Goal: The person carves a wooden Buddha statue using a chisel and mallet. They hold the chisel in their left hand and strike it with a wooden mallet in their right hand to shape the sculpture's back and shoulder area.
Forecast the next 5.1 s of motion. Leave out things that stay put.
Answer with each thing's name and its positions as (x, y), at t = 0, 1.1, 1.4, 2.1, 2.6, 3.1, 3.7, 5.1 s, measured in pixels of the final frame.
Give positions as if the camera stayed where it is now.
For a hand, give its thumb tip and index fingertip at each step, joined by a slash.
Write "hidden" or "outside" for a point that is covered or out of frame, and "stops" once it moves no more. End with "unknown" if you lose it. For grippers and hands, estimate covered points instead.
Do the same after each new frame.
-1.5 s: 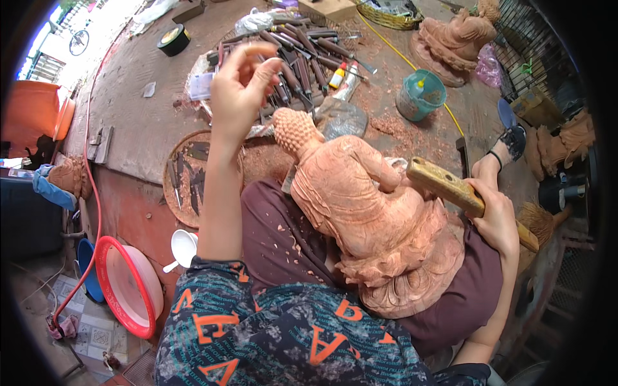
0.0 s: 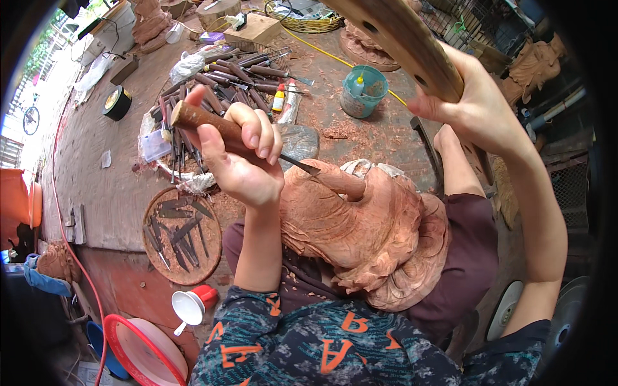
wooden-handled chisel: (237, 138) (245, 128) (241, 131) (241, 133) (249, 128) (254, 130) (233, 141) (249, 148)
flat wooden mallet with holes: (439, 77) (477, 57) (489, 51) (473, 45) (459, 40) (416, 15) outside (434, 51)
left hand: (193, 130)/(202, 84) (209, 106)/(220, 80) (214, 106)/(204, 86) (212, 86)/(229, 90) (225, 79)/(238, 86) (228, 83)/(243, 87) (205, 104)/(223, 106) (216, 107)/(236, 117)
right hand: (414, 100)/(404, 54) (334, 99)/(320, 43) (339, 96)/(323, 41) (353, 91)/(326, 39) outside (359, 5)/outside (372, 45)/(298, 3) (396, 60)/(327, 4)

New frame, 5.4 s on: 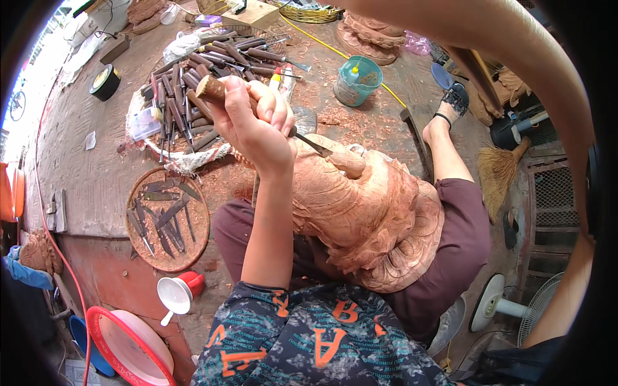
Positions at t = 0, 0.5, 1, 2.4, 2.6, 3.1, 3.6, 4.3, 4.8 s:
wooden-handled chisel: (259, 118) (239, 123) (233, 132) (280, 127) (268, 117) (278, 99) (286, 97) (310, 99) (346, 76)
flat wooden mallet with holes: (464, 56) (109, 23) (106, 17) (364, 31) (406, 2) (446, 44) (424, 41) (465, 50) (475, 64)
left hand: (228, 78)/(247, 89) (201, 91)/(222, 101) (165, 109)/(197, 105) (243, 81)/(261, 88) (256, 64)/(260, 69) (270, 47)/(272, 69) (274, 42)/(281, 69) (304, 43)/(310, 62) (375, 40)/(369, 49)
right hand: (424, 46)/outside (396, 28)/outside (397, 39)/outside (429, 46)/outside (422, 46)/outside (425, 58)/(388, 5) (437, 56)/(399, 1) (431, 64)/(421, 19) (443, 60)/(444, 29)

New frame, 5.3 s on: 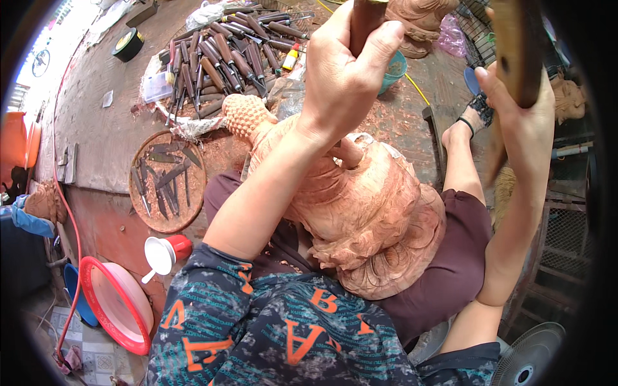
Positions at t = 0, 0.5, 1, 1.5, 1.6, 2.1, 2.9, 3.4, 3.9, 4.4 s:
wooden-handled chisel: (357, 58) (357, 76) (360, 70) (356, 61) (364, 60) (367, 81) (352, 75) (364, 68) (373, 78) (361, 74)
flat wooden mallet with holes: (519, 82) (504, 101) (518, 119) (479, 107) (518, 114) (510, 127) (513, 136) (499, 128) (532, 134) (521, 134)
left hand: (396, 21)/(393, 33) (401, 46)/(402, 42) (398, 42)/(384, 54) (399, 45)/(388, 52) (402, 36)/(390, 41) (407, 52)/(397, 67) (384, 28)/(372, 56) (408, 37)/(390, 62) (413, 49)/(395, 72) (403, 44)/(393, 51)
right hand: (481, 75)/(489, 37) (485, 94)/(488, 44) (476, 110)/(487, 96) (475, 97)/(485, 55) (497, 99)/(508, 60) (495, 113)/(505, 73) (484, 122)/(497, 103) (487, 111)/(499, 73) (503, 112)/(514, 94) (497, 112)/(509, 85)

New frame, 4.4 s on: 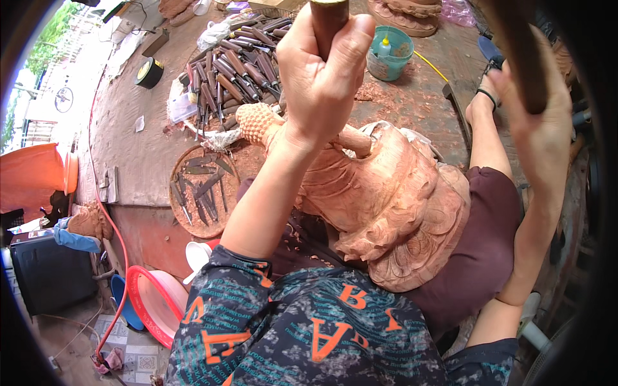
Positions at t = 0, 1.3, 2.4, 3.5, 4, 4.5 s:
wooden-handled chisel: (328, 63) (347, 92) (327, 68) (321, 82) (329, 79) (331, 102)
flat wooden mallet with holes: (529, 87) (501, 94) (541, 70) (524, 93) (544, 98) (484, 107)
left hand: (357, 21)/(354, 30) (372, 62)/(377, 80) (352, 20)/(350, 49) (348, 38)/(342, 52) (357, 41)/(350, 53) (362, 80)/(356, 87)
right hand: (497, 67)/(499, 32) (487, 81)/(484, 34) (497, 58)/(490, 15) (492, 76)/(494, 23) (505, 81)/(517, 24) (501, 116)/(482, 48)

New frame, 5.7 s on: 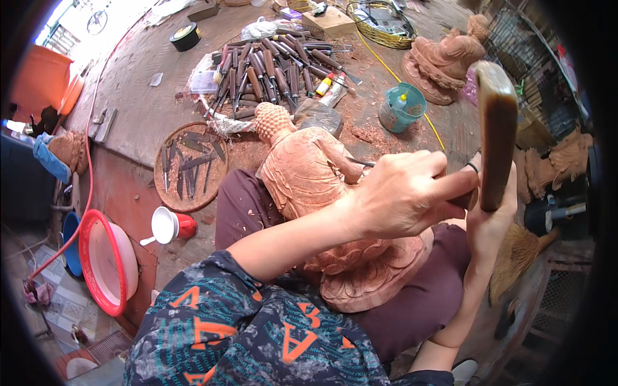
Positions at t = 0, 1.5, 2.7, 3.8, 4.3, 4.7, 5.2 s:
wooden-handled chisel: (410, 183) (393, 167) (274, 116) (370, 130) (378, 123) (373, 138) (385, 134)
flat wooden mallet with holes: (494, 174) (522, 215) (467, 189) (478, 178) (505, 190) (459, 175) (493, 178)
left hand: (454, 214)/(466, 179) (439, 187)/(439, 154) (259, 85)/(271, 84) (402, 119)/(393, 125) (410, 120)/(402, 122) (407, 130)/(408, 126) (417, 132)/(408, 131)
right hand: (476, 180)/(492, 148) (507, 185)/(527, 174) (462, 193)/(469, 162) (473, 163)/(487, 127) (488, 175)/(503, 138) (470, 185)/(471, 144) (501, 186)/(510, 154)

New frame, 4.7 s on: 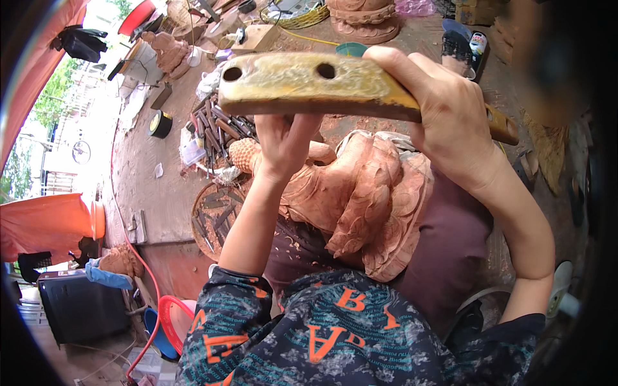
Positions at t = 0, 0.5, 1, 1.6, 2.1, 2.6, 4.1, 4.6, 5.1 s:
wooden-handled chisel: (290, 125) (298, 115) (379, 169) (342, 144) (342, 147) (350, 132) (248, 148) (247, 140) (246, 151)
flat wooden mallet with holes: (396, 95) (425, 71) (433, 93) (469, 100) (449, 108) (462, 85) (337, 83) (368, 43) (346, 67)
left hand: (311, 97)/(314, 93) (321, 92)/(320, 96) (434, 167)/(411, 166) (394, 116)/(375, 127) (383, 112)/(366, 124) (372, 122)/(355, 118) (253, 116)/(255, 132) (254, 108)/(258, 122) (255, 119)/(256, 133)
right hand: (418, 95)/(380, 60) (442, 71)/(416, 34) (442, 99)/(427, 60) (426, 87)/(429, 54) (413, 81)/(421, 66) (426, 79)/(427, 62) (360, 60)/(269, 41) (375, 63)/(314, 26) (376, 64)/(298, 23)

